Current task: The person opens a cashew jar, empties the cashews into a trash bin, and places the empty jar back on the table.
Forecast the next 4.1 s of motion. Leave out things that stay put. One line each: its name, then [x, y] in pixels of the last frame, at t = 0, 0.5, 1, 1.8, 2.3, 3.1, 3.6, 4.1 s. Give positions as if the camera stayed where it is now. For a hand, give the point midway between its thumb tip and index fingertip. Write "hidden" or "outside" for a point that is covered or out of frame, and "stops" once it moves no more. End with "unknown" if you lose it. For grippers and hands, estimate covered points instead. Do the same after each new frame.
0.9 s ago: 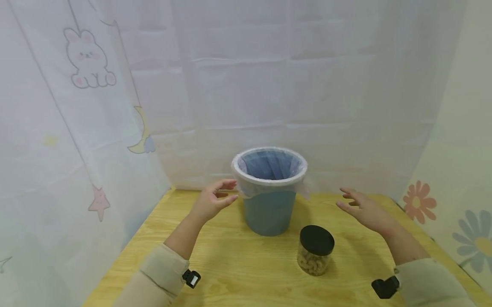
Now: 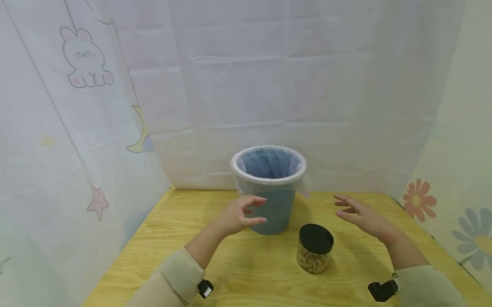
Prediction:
left hand: [272, 212] [287, 220] [294, 223] [302, 227] [307, 233] [312, 237] [315, 243] [315, 244]
right hand: [341, 205] [339, 213] [339, 218] [334, 229] [329, 235] [325, 242] stops

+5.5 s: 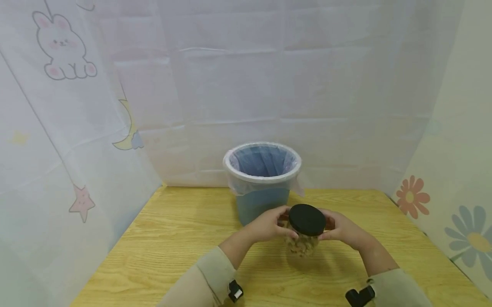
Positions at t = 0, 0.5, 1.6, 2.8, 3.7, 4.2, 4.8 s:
clear cashew jar: [304, 237] [303, 233] [301, 224] [303, 224] [306, 224] [308, 227] [307, 228]
black jar lid: [307, 219] [306, 212] [304, 202] [303, 202] [303, 205] [301, 208] [299, 210]
left hand: [305, 225] [304, 218] [301, 209] [301, 209] [297, 209] stops
right hand: [317, 225] [316, 219] [312, 209] [308, 215] stops

